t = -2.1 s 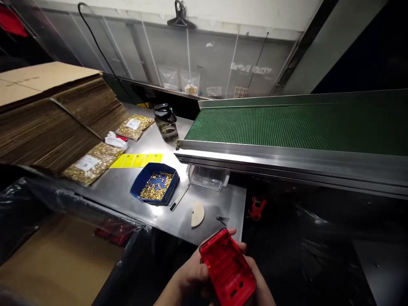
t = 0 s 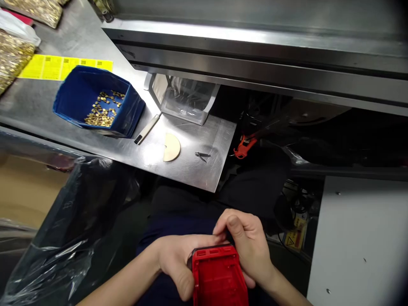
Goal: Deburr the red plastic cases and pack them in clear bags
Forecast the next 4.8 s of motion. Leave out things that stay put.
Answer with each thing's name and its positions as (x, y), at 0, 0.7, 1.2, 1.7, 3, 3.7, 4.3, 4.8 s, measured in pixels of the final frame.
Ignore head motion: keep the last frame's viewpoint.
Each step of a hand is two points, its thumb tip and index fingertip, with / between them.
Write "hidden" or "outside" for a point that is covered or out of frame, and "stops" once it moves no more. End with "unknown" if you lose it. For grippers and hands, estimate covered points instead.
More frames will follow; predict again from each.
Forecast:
red and black plastic case: (219, 278) (208, 269) (200, 267) (204, 259) (207, 254) (207, 259) (200, 245) (199, 246)
metal nail clipper: (203, 156) (203, 156) (208, 159) (201, 232) (207, 222) (197, 229) (205, 239) (202, 243)
left hand: outside/(254, 278) (178, 291)/(233, 242) (177, 282)/(207, 218) (199, 259)/(213, 213) (201, 247)/(219, 218) (203, 255)/(224, 225) (209, 275)/(211, 212) (210, 281)/(211, 214)
right hand: (227, 216)/(217, 240) (230, 179)/(226, 188) (208, 165)/(208, 162) (208, 238)/(200, 231) (214, 228)/(206, 223) (211, 234)/(201, 228) (203, 249)/(204, 252) (203, 252)/(202, 257)

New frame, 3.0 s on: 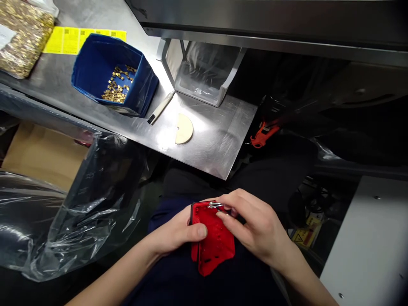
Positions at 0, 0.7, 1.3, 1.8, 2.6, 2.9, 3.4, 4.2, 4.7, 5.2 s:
red and black plastic case: (213, 237) (213, 242) (206, 227) (205, 228) (207, 230) (210, 233) (214, 230) (203, 201) (205, 199) (211, 199)
metal nail clipper: (216, 207) (205, 212) (212, 224) (209, 226) (207, 220) (209, 218) (227, 150) (213, 136) stops
left hand: (208, 231)/(229, 204) (211, 240)/(233, 212) (215, 260)/(220, 197) (216, 265)/(220, 199) (213, 262)/(222, 198) (214, 255)/(225, 198) (204, 231)/(221, 196) (201, 204)/(200, 164) (185, 175)/(205, 172) (182, 171)/(204, 165)
right hand: (223, 214)/(215, 207) (220, 219)/(209, 212) (210, 232)/(211, 235) (209, 235)/(209, 240) (214, 228)/(205, 227) (217, 223)/(209, 227) (225, 153)/(227, 148) (216, 224)/(210, 214) (222, 212)/(215, 211) (230, 207)/(221, 213)

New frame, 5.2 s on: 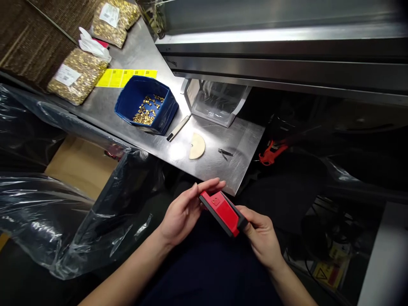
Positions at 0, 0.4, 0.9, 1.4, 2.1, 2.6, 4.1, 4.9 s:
red and black plastic case: (222, 212) (222, 208) (222, 209) (220, 213) (217, 208) (224, 213) (212, 209) (176, 234)
left hand: (197, 185)/(217, 180) (202, 183)/(214, 184) (210, 192)/(214, 181) (210, 187)/(225, 193) (210, 186)/(222, 190) (221, 199)/(228, 195) (199, 181)/(218, 178) (168, 206)/(182, 206)
right hand: (240, 222)/(232, 228) (239, 218)/(228, 219) (232, 216)/(225, 215) (223, 215)/(218, 217) (218, 224)/(217, 229) (223, 216)/(221, 219) (228, 198)/(223, 194) (198, 152)/(190, 146)

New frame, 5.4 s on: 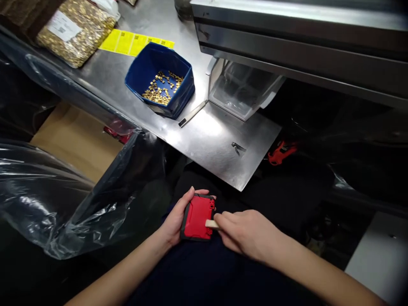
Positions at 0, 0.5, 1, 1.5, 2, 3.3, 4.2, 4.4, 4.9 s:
red and black plastic case: (199, 218) (203, 220) (198, 217) (200, 218) (200, 219) (199, 216) (197, 216) (197, 210) (188, 196)
beige half-round sponge pad: (212, 224) (210, 227) (195, 223) (206, 219) (212, 221) (205, 212) (201, 192) (210, 147) (206, 137)
orange air blow gun: (280, 153) (280, 153) (280, 153) (280, 153) (280, 153) (280, 153) (280, 153) (280, 153) (273, 157)
left hand: (195, 188)/(207, 193) (204, 190)/(213, 196) (201, 190)/(211, 198) (202, 190)/(211, 199) (202, 190)/(212, 198) (200, 187)/(211, 199) (197, 184)/(209, 195) (190, 181)/(206, 187) (181, 178)/(195, 176)
right hand: (221, 231)/(221, 230) (210, 233)/(214, 231) (206, 233)/(210, 231) (209, 222)/(214, 223) (213, 224)/(216, 226) (210, 219)/(215, 222) (208, 193)/(212, 194) (215, 143)/(220, 136) (282, 153)/(272, 146)

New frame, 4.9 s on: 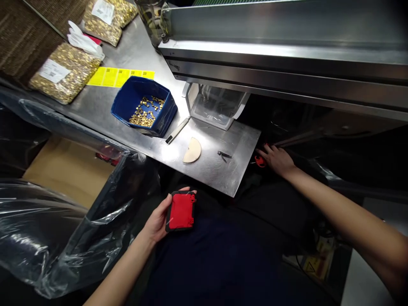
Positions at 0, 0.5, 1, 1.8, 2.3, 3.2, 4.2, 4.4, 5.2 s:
red and black plastic case: (181, 211) (174, 218) (178, 221) (193, 216) (227, 192) (233, 176) stops
orange air blow gun: (260, 160) (257, 203) (211, 222) (240, 231) (265, 158) (272, 153) stops
small clear plastic bag: hidden hidden hidden hidden hidden hidden (219, 109) (217, 105) (260, 166)
left hand: (173, 194)/(187, 190) (171, 203)/(179, 192) (177, 208)/(182, 193) (184, 201)/(189, 192) (215, 177)/(215, 166) (216, 136)/(215, 138) (218, 93)/(213, 91) (214, 100)/(209, 106) (256, 187)/(255, 166)
right hand: (267, 155)/(257, 150) (263, 201)/(256, 202) (214, 229)/(220, 221) (255, 236)/(249, 229) (268, 155)/(261, 149) (290, 169)/(286, 166) (285, 165)/(278, 164) (287, 164)/(282, 163) (249, 169)/(247, 177)

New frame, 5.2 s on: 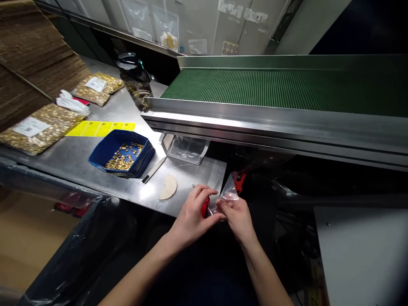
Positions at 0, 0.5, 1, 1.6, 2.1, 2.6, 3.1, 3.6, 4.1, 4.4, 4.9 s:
red and black plastic case: (205, 207) (205, 207) (205, 207) (199, 207) (195, 242) (208, 240) (210, 224) (214, 211) (211, 209) stops
small clear plastic bag: (224, 196) (217, 208) (177, 245) (179, 232) (189, 217) (204, 222) (204, 221) (207, 210) (206, 212) (208, 206) (209, 207)
left hand: (223, 215)/(220, 196) (201, 203)/(204, 201) (171, 257)/(163, 265) (168, 233)/(169, 252) (179, 225)/(175, 247) (198, 228)/(192, 240) (212, 250)/(214, 262) (197, 211)/(197, 215) (191, 227)/(195, 219) (203, 216)/(202, 210) (209, 209)/(202, 193)
right hand: (216, 199)/(217, 207) (215, 214)/(230, 229) (181, 224)/(190, 232) (201, 219)/(198, 221) (207, 260)/(205, 263) (208, 250)/(209, 254) (215, 233)/(212, 239) (215, 215)/(210, 217) (213, 209)/(211, 214) (211, 208)/(208, 212) (227, 217)/(225, 213)

